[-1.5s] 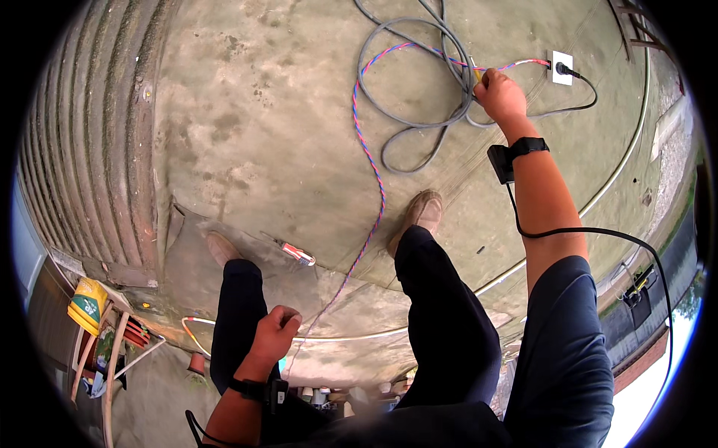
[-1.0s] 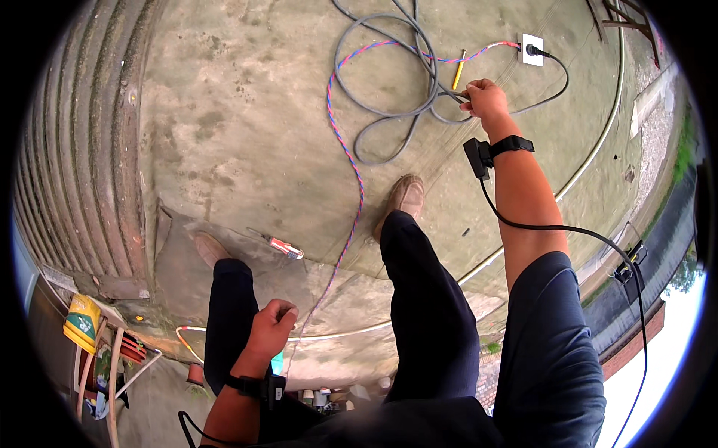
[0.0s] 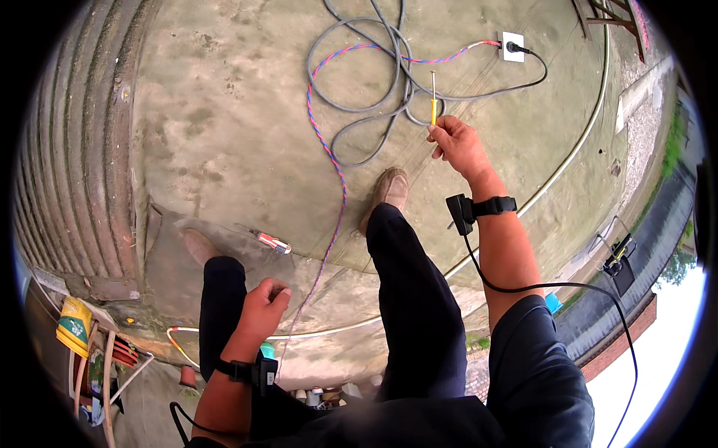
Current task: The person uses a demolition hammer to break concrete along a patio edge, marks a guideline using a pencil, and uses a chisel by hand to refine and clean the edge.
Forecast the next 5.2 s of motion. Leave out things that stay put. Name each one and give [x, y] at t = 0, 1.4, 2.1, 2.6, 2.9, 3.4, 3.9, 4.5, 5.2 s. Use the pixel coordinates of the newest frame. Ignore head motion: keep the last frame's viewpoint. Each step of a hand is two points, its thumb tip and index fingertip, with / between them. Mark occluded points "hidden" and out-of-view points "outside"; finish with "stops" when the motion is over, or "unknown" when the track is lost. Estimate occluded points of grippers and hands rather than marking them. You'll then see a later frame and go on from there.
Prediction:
yellow plastic wall plug: [434, 111] [149, 346] [136, 250] [146, 212] [150, 209] [155, 205] [160, 202] hidden hidden
long metal screw: [433, 85] [164, 378] [146, 285] hidden hidden hidden [163, 235] hidden hidden
large khaki canvas tarp: [297, 174] [297, 174] [283, 197] [278, 224] [273, 228] [265, 231] [261, 231] [254, 238] [247, 237]
left hand: [288, 293]/[285, 291] [150, 349]/[158, 350] [136, 260]/[144, 266] [145, 217]/[148, 223] [149, 215]/[152, 219] [158, 208]/[158, 213] [161, 206]/[162, 209] stops
right hand: [431, 128]/[431, 131] [151, 344]/[145, 336] [161, 200]/[157, 186] [164, 215]/[163, 207] stops

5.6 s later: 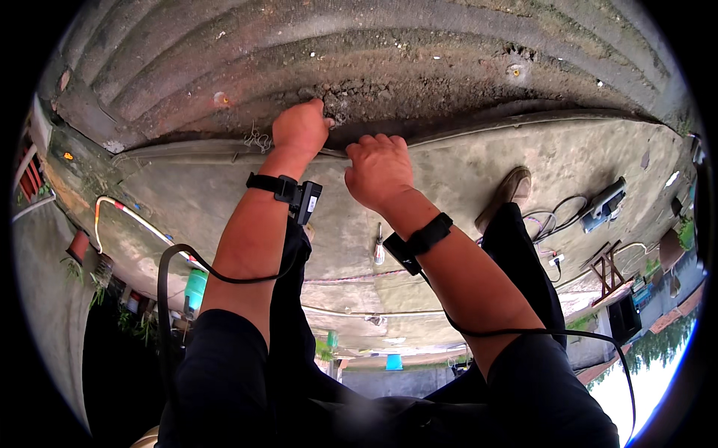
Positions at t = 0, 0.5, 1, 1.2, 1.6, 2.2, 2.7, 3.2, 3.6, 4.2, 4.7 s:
long metal screw: hidden [295, 157] [288, 165] [283, 172] [278, 217] [298, 178] [312, 167] [327, 144] [334, 127] stops
large khaki canvas tarp: [359, 226] [355, 224] [357, 224] [353, 227] [350, 232] [352, 226] [348, 226] [354, 225] [360, 223] [373, 217] [371, 213]
left hand: [331, 122]/[316, 117] [309, 114]/[305, 109] [300, 121]/[295, 119] [292, 127]/[287, 126] [280, 192]/[282, 197] [291, 185]/[296, 175] [304, 176]/[311, 167] [321, 155]/[329, 150] [331, 138]/[339, 136] [335, 138]/[343, 139] [337, 137]/[344, 136]
right hand: [354, 169]/[357, 159] [355, 168]/[358, 156] [357, 167]/[359, 151] [356, 165]/[358, 151] [359, 127]/[360, 114] [349, 148]/[359, 144] [348, 117]/[348, 118] [354, 102]/[358, 86] [344, 104]/[347, 73] [353, 138]/[352, 120] [351, 124]/[344, 98]

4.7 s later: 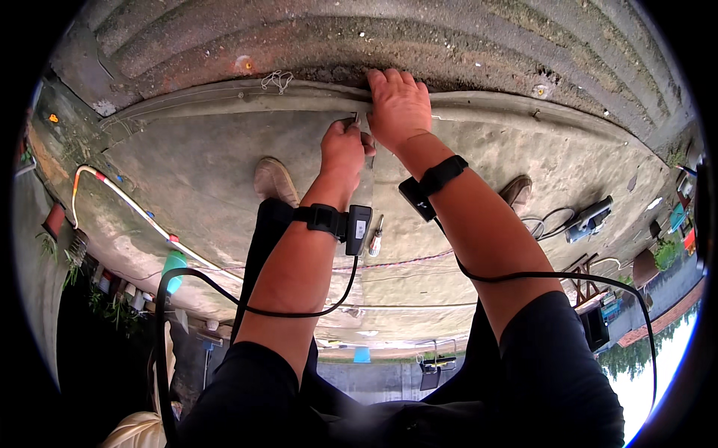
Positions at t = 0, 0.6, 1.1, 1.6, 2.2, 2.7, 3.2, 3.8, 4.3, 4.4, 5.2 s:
long metal screw: [356, 119] [356, 120] [358, 141] hidden hidden hidden [348, 133] hidden hidden hidden [355, 113]
left hand: [357, 123]/[362, 123] [357, 126]/[362, 126] [358, 146]/[363, 142] [355, 130]/[361, 132] [353, 137]/[361, 139] [355, 128]/[359, 127] [349, 132]/[355, 134] [356, 132]/[361, 134] [357, 131]/[359, 133] [358, 130]/[358, 130] [354, 119]/[359, 121]
right hand: [375, 113]/[373, 85] [376, 111]/[376, 101] [377, 133]/[377, 123] [374, 133]/[376, 121] [371, 136]/[374, 130] [375, 127]/[378, 117] [375, 126]/[377, 117] [374, 137]/[375, 129] [375, 135]/[376, 126] [375, 133]/[375, 123] [404, 129]/[411, 116]

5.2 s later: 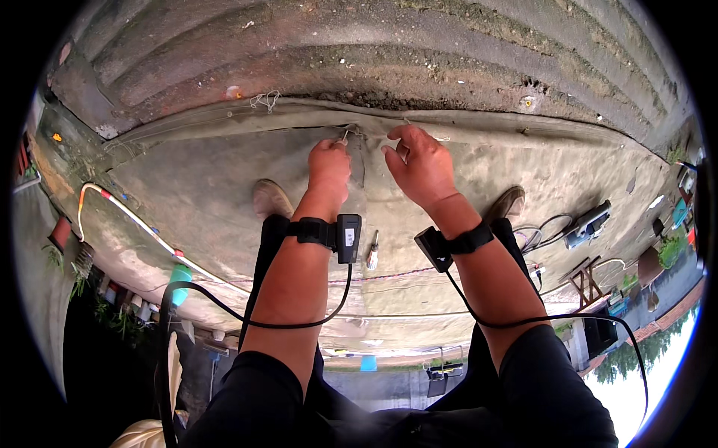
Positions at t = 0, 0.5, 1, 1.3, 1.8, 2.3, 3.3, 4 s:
left hand: [344, 142]/[348, 142] [340, 140]/[336, 141] [335, 136]/[340, 140] [331, 133]/[330, 135] [336, 131]/[332, 136] [337, 136]/[345, 143] [338, 148]/[328, 149] [328, 255]/[317, 240]
right hand: [389, 152]/[396, 138] [469, 212]/[469, 200] [513, 306]/[517, 286] [520, 302]/[525, 281] [510, 301]/[511, 282] [496, 300]/[495, 282] [481, 296]/[479, 281] [475, 292]/[472, 280]

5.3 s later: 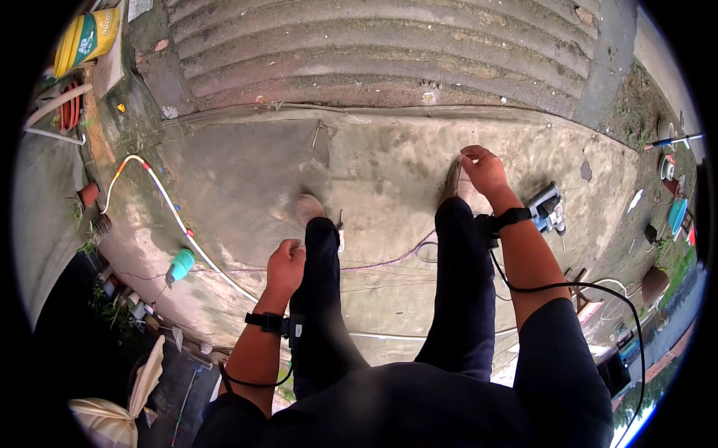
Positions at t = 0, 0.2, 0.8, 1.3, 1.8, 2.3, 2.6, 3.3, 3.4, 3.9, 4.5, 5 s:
large khaki canvas tarp: [376, 213] [376, 213] [369, 201] [368, 198] [369, 198] [371, 200] [368, 199] [367, 197] [369, 199] [370, 201] stops
left hand: [300, 247]/[296, 240] [300, 202]/[296, 198] [267, 123]/[262, 122] [263, 111]/[257, 97] [260, 112]/[257, 104] [259, 121]/[255, 122] [257, 114]/[256, 115] [258, 112]/[254, 111] [258, 115]/[256, 113] [260, 119]/[257, 118] [254, 108]/[253, 111] [252, 110]/[251, 112]
right hand: [462, 158]/[465, 154] [445, 116]/[448, 110] [433, 113]/[438, 109] [434, 109]/[442, 105] [436, 111]/[443, 110] [444, 122]/[452, 121] [448, 119]/[449, 120] [449, 106]/[451, 105] [448, 109]/[450, 107] [444, 115]/[448, 110] [439, 112]/[442, 110] [438, 117]/[442, 103]

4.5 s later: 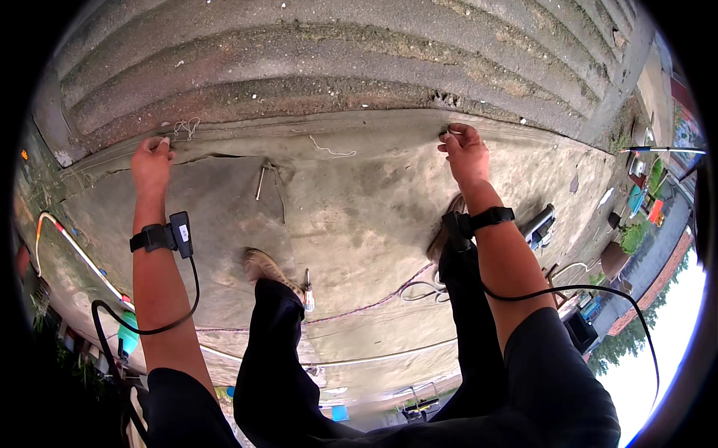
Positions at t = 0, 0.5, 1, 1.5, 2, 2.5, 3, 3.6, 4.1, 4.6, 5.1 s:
left hand: [165, 138]/[165, 140] [164, 139]/[164, 140] [164, 138]/[163, 140] [164, 138]/[164, 140] [166, 133]/[168, 135] [174, 133]/[168, 136] [258, 149]/[242, 121] [252, 110]/[250, 95] [245, 116]/[239, 102] [260, 205]/[251, 200] [277, 200]/[271, 203]
right hand: [446, 136]/[448, 130] [442, 141]/[447, 120] [443, 143]/[450, 138] [446, 127]/[448, 124] [448, 119]/[451, 110] [444, 112]/[456, 110] [447, 107]/[458, 103] [360, 103]/[367, 94] [436, 110]/[442, 109] [415, 142]/[417, 133] [339, 208]/[340, 200]

